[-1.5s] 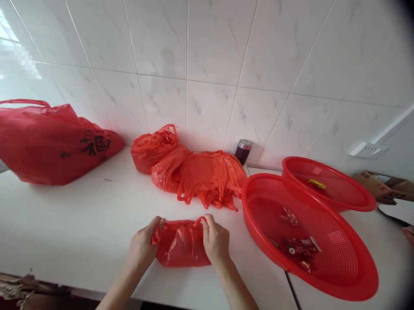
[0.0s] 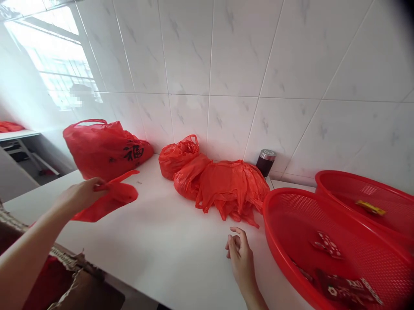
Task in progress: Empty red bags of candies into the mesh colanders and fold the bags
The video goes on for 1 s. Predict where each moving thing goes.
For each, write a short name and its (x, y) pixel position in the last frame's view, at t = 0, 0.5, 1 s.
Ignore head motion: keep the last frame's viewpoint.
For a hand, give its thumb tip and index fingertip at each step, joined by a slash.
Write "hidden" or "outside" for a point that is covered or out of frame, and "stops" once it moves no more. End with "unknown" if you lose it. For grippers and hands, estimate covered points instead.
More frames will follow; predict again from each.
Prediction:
small red plastic bag: (107, 201) (86, 209) (86, 209)
left hand: (110, 190)/(103, 188) (203, 190)/(200, 188) (211, 191)/(209, 186)

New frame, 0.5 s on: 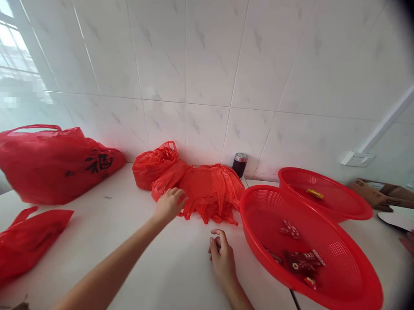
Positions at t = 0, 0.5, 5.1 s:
left hand: (184, 197)/(182, 195) (193, 197)/(190, 192) (178, 261)/(176, 236)
right hand: (212, 238)/(211, 236) (212, 239)/(210, 237) (261, 222)/(259, 219)

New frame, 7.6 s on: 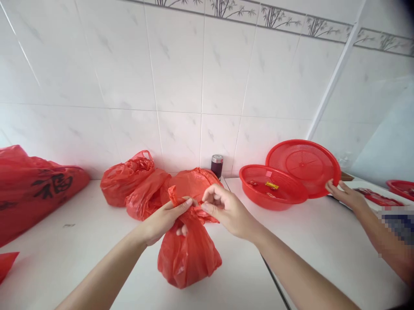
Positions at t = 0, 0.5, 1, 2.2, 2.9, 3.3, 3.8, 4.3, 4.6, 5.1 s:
small red plastic bag: (188, 250) (190, 246) (191, 254) (189, 251) (180, 281) (190, 284) outside outside outside hidden
left hand: (194, 201)/(193, 218) (176, 229)/(185, 228) (173, 237)/(181, 234) (174, 233)/(175, 233) (140, 264)/(137, 285) (176, 278)/(181, 274) outside outside (135, 203)/(137, 201) (179, 199)/(177, 196)
right hand: (202, 211)/(205, 210) (194, 216)/(186, 212) (211, 216)/(207, 221) (209, 240)/(199, 230) (212, 242)/(229, 250) (208, 244)/(222, 255) unknown

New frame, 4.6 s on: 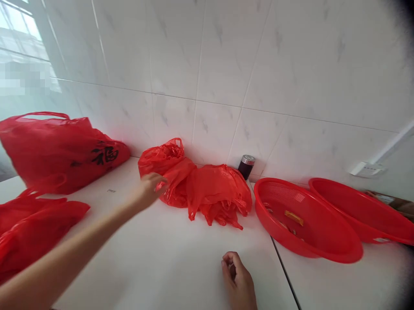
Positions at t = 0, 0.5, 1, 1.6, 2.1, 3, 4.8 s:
small red plastic bag: hidden (214, 184) (214, 187) (222, 202) (213, 226) (214, 275) hidden
red and pink candy packets: (283, 224) (283, 224) (283, 224) (283, 224) (283, 224) (283, 224) (280, 239)
left hand: (166, 186)/(167, 184) (204, 192)/(201, 187) (197, 198)/(194, 194) (210, 205)/(205, 211) unknown
right hand: (223, 263)/(224, 266) (226, 263)/(224, 265) (227, 264)/(224, 266) (237, 246)/(233, 243) (242, 270)/(239, 272) (258, 292)/(255, 271) (277, 234)/(275, 210)

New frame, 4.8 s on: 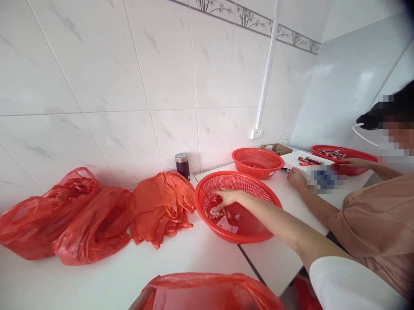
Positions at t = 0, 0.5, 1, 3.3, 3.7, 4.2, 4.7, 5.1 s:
small red plastic bag: hidden hidden (209, 286) outside outside outside outside outside
red and pink candy packets: (222, 215) (225, 222) (199, 226) (188, 297) (166, 307) outside hidden hidden
yellow wrapped candy: (227, 190) (227, 190) hidden (197, 269) (186, 295) outside hidden hidden
right hand: (217, 214)/(213, 193) (225, 228)/(214, 217) (201, 222)/(193, 216) (250, 272)/(244, 264) (246, 231)/(244, 226) (224, 222)/(229, 218) (88, 289)/(90, 281) (142, 255)/(141, 249)

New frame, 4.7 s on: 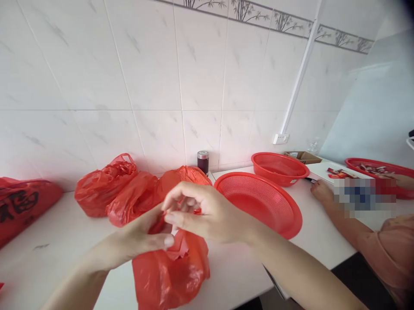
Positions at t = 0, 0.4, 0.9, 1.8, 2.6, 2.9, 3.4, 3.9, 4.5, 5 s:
small red plastic bag: (171, 267) (167, 268) (165, 267) (180, 265) (155, 280) (159, 276) (159, 270) (169, 262) (170, 255) (107, 271)
left hand: (174, 236)/(177, 229) (177, 215)/(179, 239) (167, 218)/(172, 238) (174, 248)/(174, 252) (116, 270)/(124, 276) (142, 258)/(144, 263) (135, 258)/(140, 260) (145, 251)/(149, 253) (135, 245)/(139, 235) (93, 260)/(98, 255)
right hand: (166, 218)/(165, 215) (180, 219)/(180, 215) unknown

